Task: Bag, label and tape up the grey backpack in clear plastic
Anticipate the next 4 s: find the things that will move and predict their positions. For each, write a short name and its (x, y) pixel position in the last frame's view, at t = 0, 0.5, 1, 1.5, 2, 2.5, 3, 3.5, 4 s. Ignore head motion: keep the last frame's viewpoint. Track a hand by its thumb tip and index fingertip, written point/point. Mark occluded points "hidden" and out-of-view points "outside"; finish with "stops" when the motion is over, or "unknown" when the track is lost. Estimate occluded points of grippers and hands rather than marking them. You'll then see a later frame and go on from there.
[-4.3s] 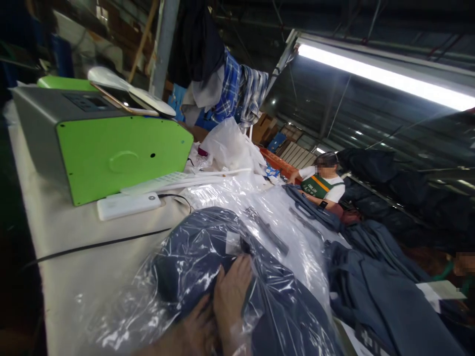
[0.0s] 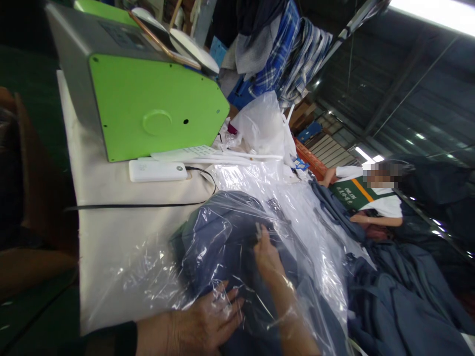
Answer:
grey backpack: (249, 282) (251, 278) (251, 281) (258, 294) (258, 303) (256, 307) (256, 310) (256, 304) (255, 310)
clear plastic bag: (234, 282) (236, 278) (236, 283) (243, 291) (244, 302) (249, 301) (282, 333) (251, 299) (248, 308)
black and white hang tag: (261, 231) hidden hidden hidden hidden hidden (253, 243) (252, 249) (253, 248)
left hand: outside/(243, 317) (227, 350)/(242, 318) (219, 350)/(242, 317) outside/(241, 319) (236, 261)/(243, 255) (243, 273)/(244, 257) (241, 272)/(242, 256) (239, 267)/(243, 248) (247, 259)/(242, 245)

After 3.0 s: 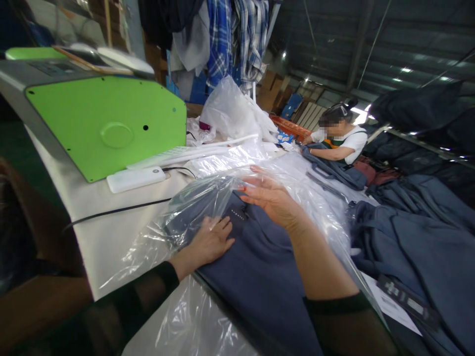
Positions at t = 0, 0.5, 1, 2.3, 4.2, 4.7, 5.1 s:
grey backpack: (254, 265) (252, 261) (250, 266) (252, 266) (265, 263) (261, 256) (265, 268)
clear plastic bag: (249, 257) (247, 258) (245, 265) (244, 268) (253, 262) (248, 255) (249, 269)
left hand: (233, 239)/(232, 227) (231, 236)/(231, 220) (233, 226)/(228, 217) (236, 233)/(232, 226) unknown
right hand: (247, 189)/(247, 169) (251, 215)/(250, 206) (247, 213)/(246, 208) (249, 224)/(250, 215) (252, 241)/(251, 231) (252, 249)/(251, 234) (246, 255)/(250, 240)

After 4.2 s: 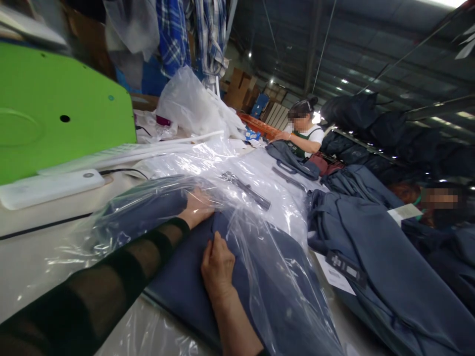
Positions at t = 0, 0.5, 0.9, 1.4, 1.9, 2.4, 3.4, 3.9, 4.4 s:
grey backpack: (223, 265) (219, 259) (221, 268) (228, 271) (231, 272) (231, 273) (229, 269) (229, 258) (215, 258)
clear plastic bag: (215, 265) (212, 258) (213, 272) (214, 291) (218, 290) (215, 290) (200, 315) (201, 283) (204, 318)
right hand: (213, 243)/(214, 232) (214, 251)/(213, 235) (207, 258)/(213, 242) (207, 259)/(210, 244) (207, 259)/(213, 243) (207, 259)/(213, 243) (202, 288)/(190, 266) (213, 311)/(198, 303) (209, 334)/(193, 327)

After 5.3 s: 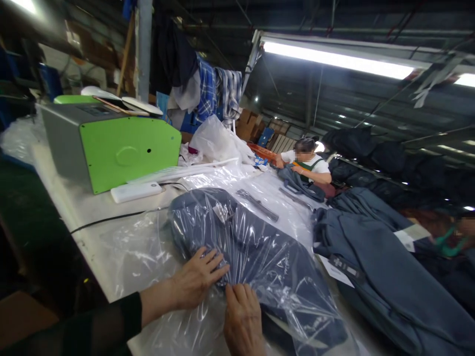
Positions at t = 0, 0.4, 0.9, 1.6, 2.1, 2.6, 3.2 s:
clear plastic bag: (237, 274) (229, 266) (224, 260) (230, 260) (226, 251) stops
left hand: (206, 289)/(228, 271) (207, 285)/(224, 273) (195, 281)/(218, 275) (197, 307)/(210, 290) (239, 228)/(240, 216) (239, 228)/(241, 219) (246, 241)/(249, 234)

